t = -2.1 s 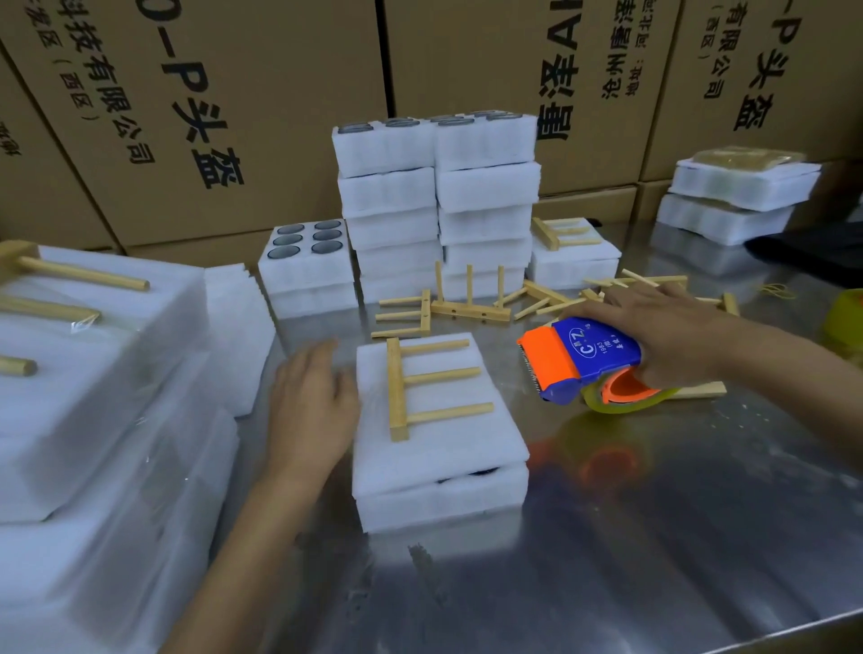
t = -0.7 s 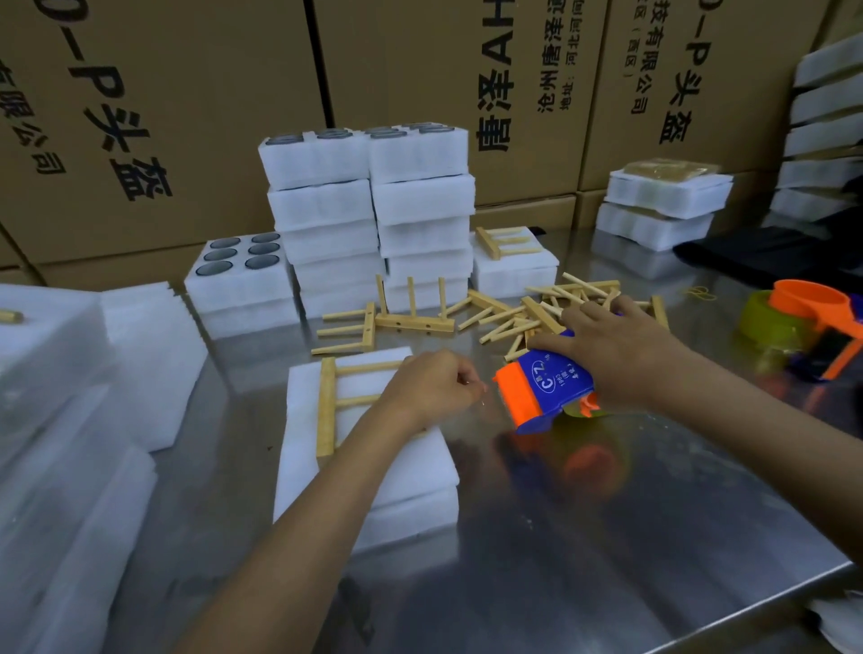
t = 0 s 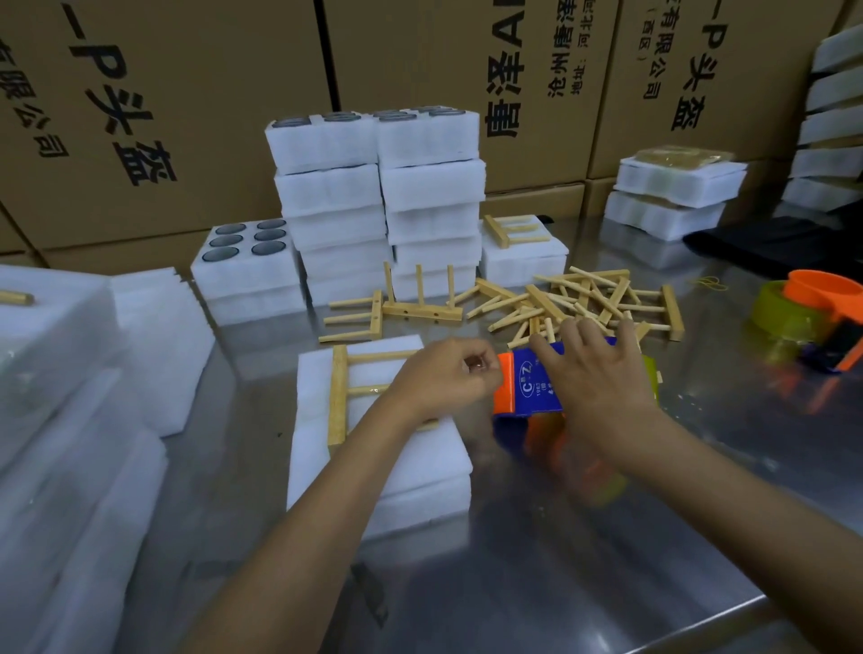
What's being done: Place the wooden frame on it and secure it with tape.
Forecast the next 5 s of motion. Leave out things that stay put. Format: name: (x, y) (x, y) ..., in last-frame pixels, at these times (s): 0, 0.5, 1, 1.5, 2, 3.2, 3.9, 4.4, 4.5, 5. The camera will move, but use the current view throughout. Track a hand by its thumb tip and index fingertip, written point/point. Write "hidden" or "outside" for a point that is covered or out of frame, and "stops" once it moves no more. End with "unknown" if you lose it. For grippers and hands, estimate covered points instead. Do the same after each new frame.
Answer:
blue and orange tape dispenser: (556, 382) (562, 396) (579, 413) stops
white foam box with lid: (383, 438) (383, 438) (383, 438) (383, 438) (383, 438) (338, 390) (338, 396) (351, 390) (356, 386) (327, 379)
three-peg wooden frame: (361, 391) (361, 391) (361, 391) (361, 391) (361, 391) (330, 361) (328, 372) (347, 358) (353, 355) (310, 344)
left hand: (500, 366)/(499, 372) (472, 347)/(483, 357) (468, 345)/(481, 354) (467, 352)/(485, 374) (416, 312)/(440, 294) (268, 353)/(286, 340) (265, 358)/(285, 342) (266, 373)/(282, 350) (277, 380)/(307, 366) (272, 382)/(306, 375)
right hand: (564, 406)/(538, 323) (520, 429)/(545, 339) (488, 347)/(487, 325) (506, 365)/(486, 364) (439, 403)/(450, 417) (391, 388)/(379, 370) (396, 397)/(386, 382) (388, 374)/(382, 377) (390, 378)/(383, 375) (381, 378)/(377, 365)

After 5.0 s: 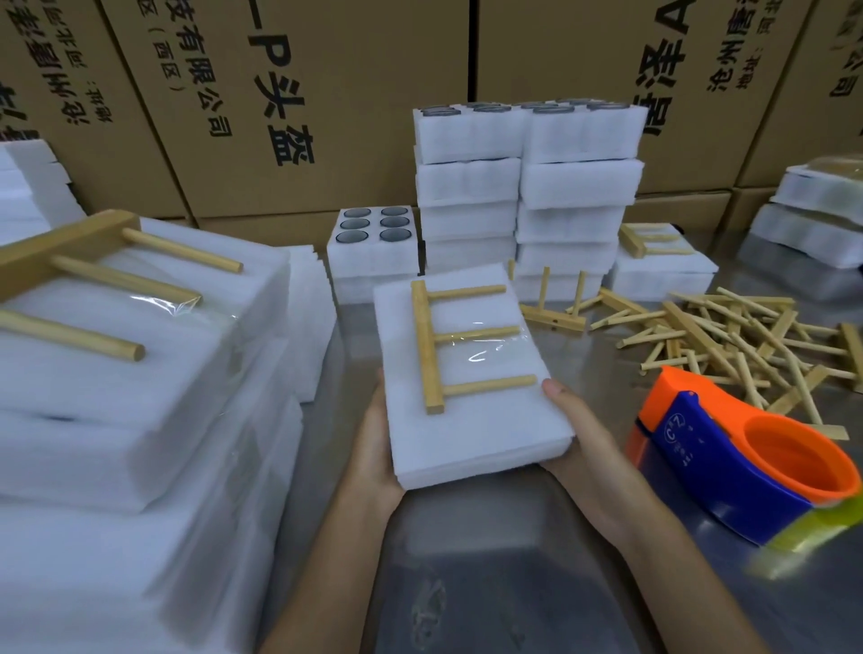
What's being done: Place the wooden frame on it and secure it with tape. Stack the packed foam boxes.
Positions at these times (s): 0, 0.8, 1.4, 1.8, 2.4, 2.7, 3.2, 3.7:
white foam box with lid: (469, 378) (537, 349) (759, 226) (670, 230) stops
three-peg wooden frame: (457, 340) (533, 301) (758, 177) (667, 191) stops
white foam box holding cups: (374, 240) (374, 240) (374, 240) (374, 240) (374, 240) (374, 240) (372, 238) (371, 210)
left hand: (410, 370)/(445, 369) (444, 358)/(489, 362) (522, 350)/(530, 364) (508, 339)/(529, 350) (495, 337)/(521, 346) (395, 327)/(422, 318) (389, 326)/(417, 320) (375, 330)/(404, 320)
right hand: (528, 386)/(513, 369) (583, 384)/(571, 369) (774, 189)/(761, 222) (681, 199)/(659, 249) (570, 220)/(581, 251) (411, 256)/(406, 253) (373, 261)/(358, 231) (384, 231)/(379, 200)

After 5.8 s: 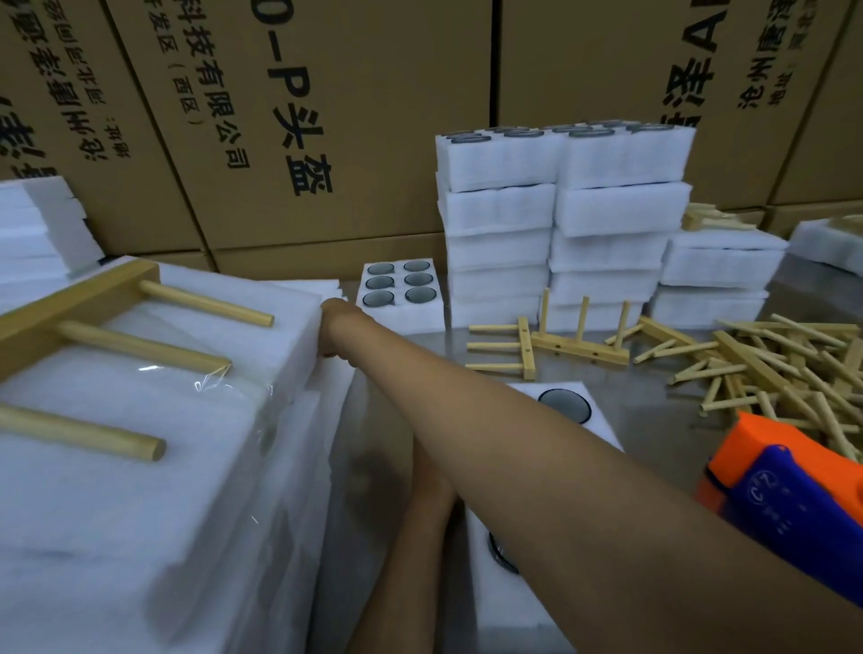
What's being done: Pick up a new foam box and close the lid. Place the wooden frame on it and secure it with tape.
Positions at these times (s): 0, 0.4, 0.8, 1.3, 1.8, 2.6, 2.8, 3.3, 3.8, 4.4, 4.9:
blue and orange tape dispenser: (802, 499) (802, 499) (802, 499) (802, 499) (802, 499) (802, 499) (802, 499) (802, 499) (802, 499) (802, 499) outside
thin white foam lid sheet: (321, 337) (321, 331) (321, 318) (530, 428) (569, 487) (557, 489) (556, 484) (550, 486) (633, 539) stops
three-peg wooden frame: (510, 348) (510, 348) (510, 348) (510, 348) (510, 348) (509, 335) (500, 301) (553, 437) (549, 480) (523, 443) (593, 487)

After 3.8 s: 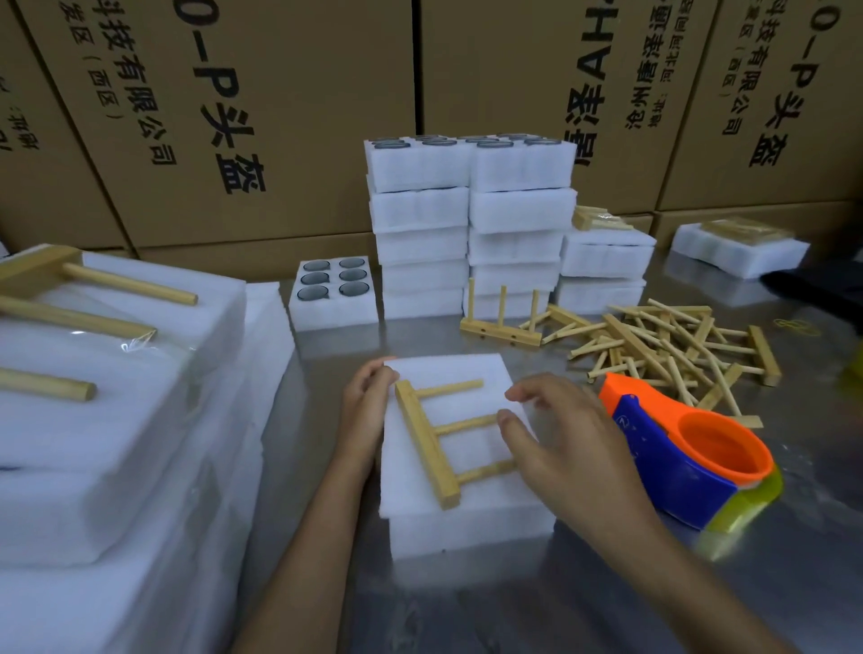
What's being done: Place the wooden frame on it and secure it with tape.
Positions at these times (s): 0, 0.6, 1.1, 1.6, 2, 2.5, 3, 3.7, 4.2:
blue and orange tape dispenser: (688, 452) (688, 452) (665, 451) (678, 424) (642, 371) (646, 399) (641, 423) (662, 368) (669, 388)
three-peg wooden frame: (450, 432) (435, 408) (493, 440) stops
left hand: (391, 373)/(400, 363) (391, 373)/(401, 362) (391, 375)/(400, 364) (427, 391)/(431, 389) (521, 327)/(550, 326) (573, 345)/(582, 351) (572, 369)/(576, 375) (444, 315)/(452, 320) (348, 409)/(343, 424)
right hand: (500, 409)/(502, 395) (409, 410)/(420, 401) (631, 410)/(667, 419) (712, 367)/(719, 386) (671, 283)/(672, 300) (637, 313)/(625, 357) (605, 337)/(600, 371) (600, 277)/(617, 312) (586, 297)/(626, 326)

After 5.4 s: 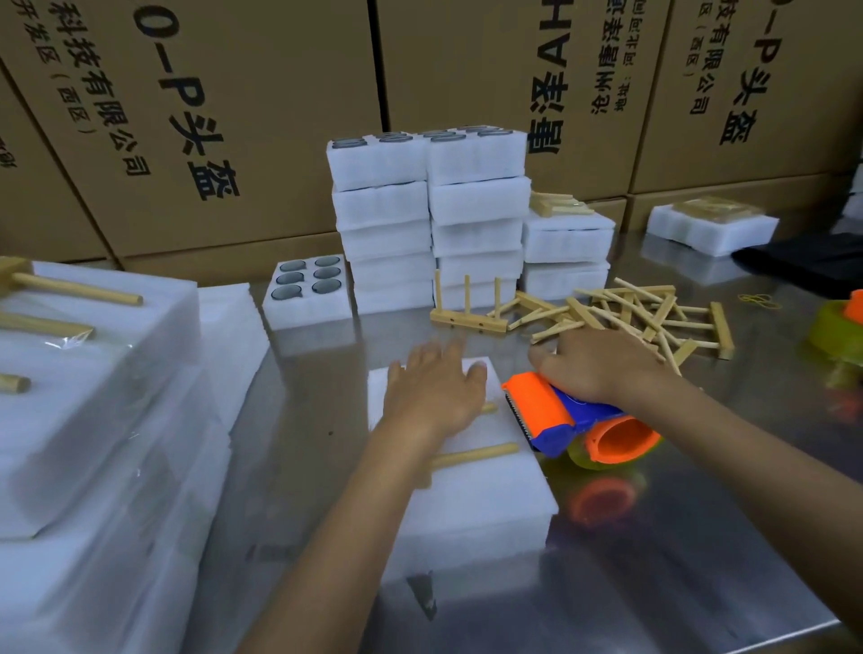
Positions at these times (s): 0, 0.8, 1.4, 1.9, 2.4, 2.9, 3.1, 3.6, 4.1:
blue and orange tape dispenser: (583, 421) (712, 415) (684, 415) (684, 402) (693, 425) (702, 441) stops
white foam box holding cups: (458, 479) (458, 479) (458, 479) (458, 479) (458, 479) (458, 479) (458, 479) (458, 479) (425, 393)
thin white foam lid sheet: (456, 448) (456, 448) (456, 448) (456, 448) (456, 448) (456, 448) (456, 448) (456, 448) (423, 386)
three-peg wooden frame: (438, 425) (438, 425) (438, 425) (438, 425) (438, 425) (438, 425) (438, 425) (438, 425) (413, 367)
left hand: (470, 359)/(458, 334) (476, 381)/(459, 351) (585, 391)/(571, 404) (595, 393)/(600, 403) (580, 361)/(598, 373) (577, 365)/(599, 386) (562, 342)/(580, 313) (339, 387)/(342, 376) (367, 338)/(370, 325)
right hand: (529, 341)/(566, 373) (645, 335)/(680, 368) (632, 332)/(671, 364) (628, 335)/(649, 363) (670, 394)/(725, 431) (601, 397)/(598, 355) (595, 412)/(583, 392) (526, 439)/(548, 444) (497, 387)/(497, 396)

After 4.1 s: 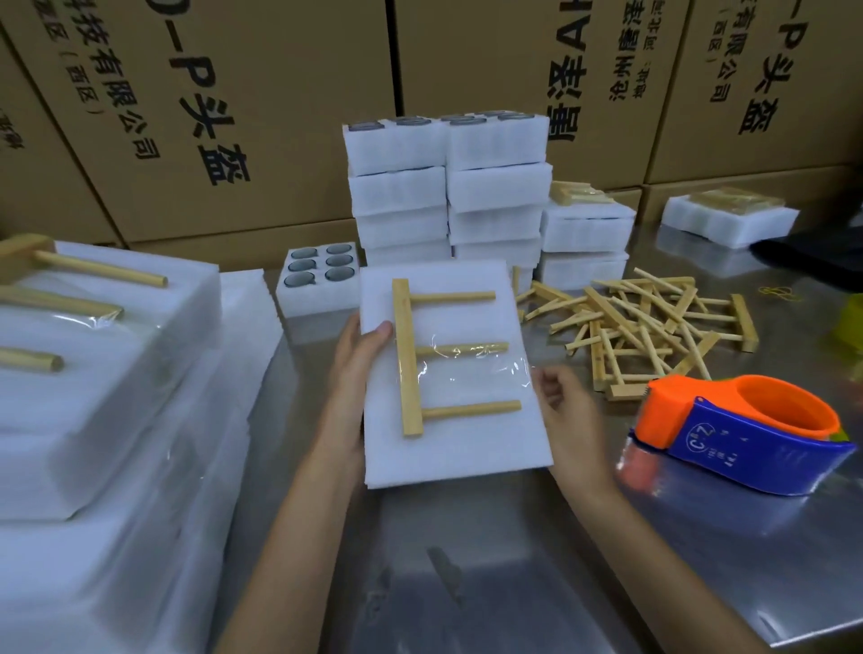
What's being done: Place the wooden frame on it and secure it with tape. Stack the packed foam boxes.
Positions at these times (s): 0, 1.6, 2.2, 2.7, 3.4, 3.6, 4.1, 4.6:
white foam box holding cups: (452, 380) (415, 371) (431, 365) (423, 352) (627, 135) (618, 155) (597, 175) (596, 179)
thin white foam lid sheet: (450, 373) (411, 353) (430, 356) (426, 339) (650, 106) (628, 132) (603, 156) (602, 158)
three-peg wooden frame: (440, 353) (385, 337) (413, 339) (412, 324) (673, 101) (627, 120) (588, 142) (587, 144)
left hand: (392, 324)/(392, 311) (347, 336)/(384, 336) (374, 340)/(403, 340) (358, 333)/(386, 327) (473, 360)/(456, 355) (471, 343)/(456, 345) (471, 330)/(458, 343) (422, 323)/(439, 333)
right hand: (522, 375)/(522, 385) (522, 323)/(480, 346) (479, 352)/(457, 349) (470, 364)/(462, 349) (690, 156)/(645, 168) (661, 134)/(633, 169) (637, 146)/(621, 190) (625, 168)/(604, 189)

